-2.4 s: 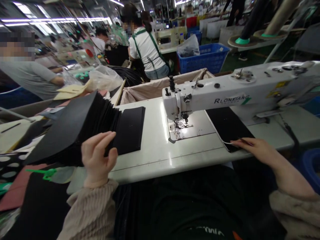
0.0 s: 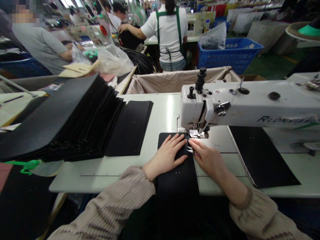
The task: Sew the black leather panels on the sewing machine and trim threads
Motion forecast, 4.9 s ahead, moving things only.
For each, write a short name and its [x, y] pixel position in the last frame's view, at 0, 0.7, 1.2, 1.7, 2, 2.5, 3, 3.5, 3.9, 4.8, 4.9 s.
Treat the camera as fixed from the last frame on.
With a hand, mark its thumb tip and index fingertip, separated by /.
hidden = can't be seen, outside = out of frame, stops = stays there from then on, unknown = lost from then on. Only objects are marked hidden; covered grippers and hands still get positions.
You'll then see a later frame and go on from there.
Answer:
black leather panel with beige back: [178, 176] [177, 176] [176, 169] [175, 153] [175, 146] [175, 133] [173, 125] [172, 116] [172, 112] [170, 120] [166, 132]
left hand: [186, 157]/[188, 141] [185, 158]/[188, 142] [184, 155]/[188, 143] [184, 154]/[188, 144] [183, 153]/[188, 144] [181, 151]/[188, 143] [181, 149]/[187, 142] [181, 147]/[185, 138] [183, 145]/[184, 134] [178, 136]/[175, 128] [179, 141]/[174, 132]

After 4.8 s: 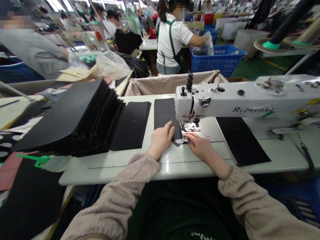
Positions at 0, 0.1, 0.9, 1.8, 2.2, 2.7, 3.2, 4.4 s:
black leather panel with beige back: [166, 117] [164, 127] [174, 162] [177, 162] [178, 162] [175, 162] [176, 185] [180, 174]
pink thread snips: [187, 139] [188, 140] hidden [219, 175] [217, 174] [217, 174] [228, 159] [221, 153]
left hand: [174, 130]/[172, 123] [175, 134]/[171, 127] [173, 183]/[183, 168] [212, 171]/[210, 172] [213, 174]/[212, 175] [150, 184]/[158, 174] [135, 171]/[136, 165] [146, 163]/[148, 159]
right hand: [190, 143]/[184, 136] [190, 142]/[185, 136] [233, 175]/[225, 168] [221, 181]/[222, 181] [220, 177]/[221, 181] [214, 174]/[208, 164] [219, 161]/[216, 161] [214, 154]/[214, 151]

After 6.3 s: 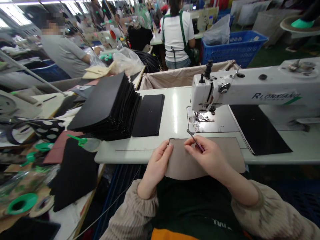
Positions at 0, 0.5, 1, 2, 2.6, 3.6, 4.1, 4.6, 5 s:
black leather panel with beige back: [204, 157] [220, 156] [221, 160] [214, 170] [214, 171] [209, 178] [209, 164] [208, 164] [212, 172]
pink thread snips: [198, 143] [204, 139] [205, 139] [216, 145] [211, 150] [205, 160] [215, 147] stops
left hand: [173, 145]/[178, 139] [185, 151]/[190, 140] [189, 155]/[194, 143] [189, 152]/[194, 148] [192, 156]/[196, 152] [189, 152]/[193, 149] [191, 156]/[197, 148] [194, 158]/[201, 150] [191, 150]/[194, 150]
right hand: [188, 147]/[188, 148] [193, 145]/[191, 147] [195, 148]/[197, 149] [202, 154]/[205, 156] [199, 152]/[200, 153] [200, 160]/[201, 159] [202, 151]/[200, 153] [203, 153]/[205, 154] [204, 154]/[206, 155]

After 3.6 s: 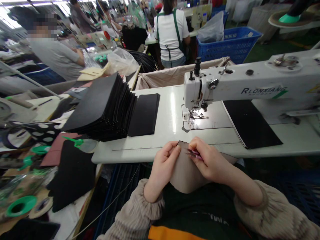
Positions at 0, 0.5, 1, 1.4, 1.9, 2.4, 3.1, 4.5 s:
black leather panel with beige back: [200, 172] [200, 159] [199, 160] [203, 167] [198, 159] [219, 155] [186, 156] [170, 141]
pink thread snips: [196, 155] [206, 142] [205, 141] [205, 142] [204, 143] [206, 146] [236, 144] [177, 147]
left hand: [181, 148]/[185, 145] [183, 152]/[189, 144] [186, 154]/[192, 145] [183, 146]/[186, 146] [182, 152]/[188, 144] [188, 154]/[192, 151] [152, 149]/[151, 151] [151, 167]/[152, 158]
right hand: [192, 156]/[192, 154] [193, 147]/[191, 149] [194, 148]/[197, 150] [194, 149]/[196, 150] [192, 148]/[190, 150] [196, 153]/[199, 155] [222, 146]/[223, 145] [171, 149]/[173, 146]

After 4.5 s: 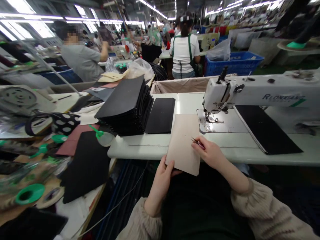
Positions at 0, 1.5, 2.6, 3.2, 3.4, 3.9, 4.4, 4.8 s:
black leather panel with beige back: [185, 142] [185, 135] stops
pink thread snips: [198, 143] [177, 161] [230, 132] [231, 132] [233, 135] stops
small gray drawer: hidden hidden [140, 163] [138, 173] stops
left hand: [174, 160]/[173, 153] [171, 162]/[169, 163] [138, 165]/[140, 166] [133, 178]/[131, 183] [139, 169]/[139, 167] [135, 173]/[140, 172] [136, 176]/[140, 174] [135, 176]/[137, 175]
right hand: [193, 144]/[194, 143] [174, 160]/[180, 165] [227, 135]/[229, 128] [228, 135]/[231, 127] [228, 136]/[231, 127] [228, 141]/[230, 132] [228, 144]/[228, 135] [217, 147]/[214, 140]

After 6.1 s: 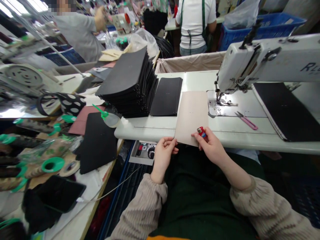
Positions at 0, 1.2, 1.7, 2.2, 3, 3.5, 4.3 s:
black leather panel with beige back: [193, 117] [200, 116] [197, 115] [197, 115] [193, 113] [193, 113] [191, 117]
red lighter: [202, 134] [210, 147] [210, 147] [210, 146] [217, 137] [214, 137] [207, 138]
left hand: [177, 139]/[173, 139] [193, 145]/[192, 140] [193, 145]/[193, 140] [193, 145]/[192, 139] [191, 142]/[188, 137] [191, 142]/[188, 136] [184, 140]/[179, 137]
right hand: [196, 136]/[196, 136] [201, 136]/[201, 152] [200, 135]/[200, 151] [201, 133]/[200, 151] [195, 135]/[198, 141] [193, 136]/[199, 141] [190, 138]/[194, 142]

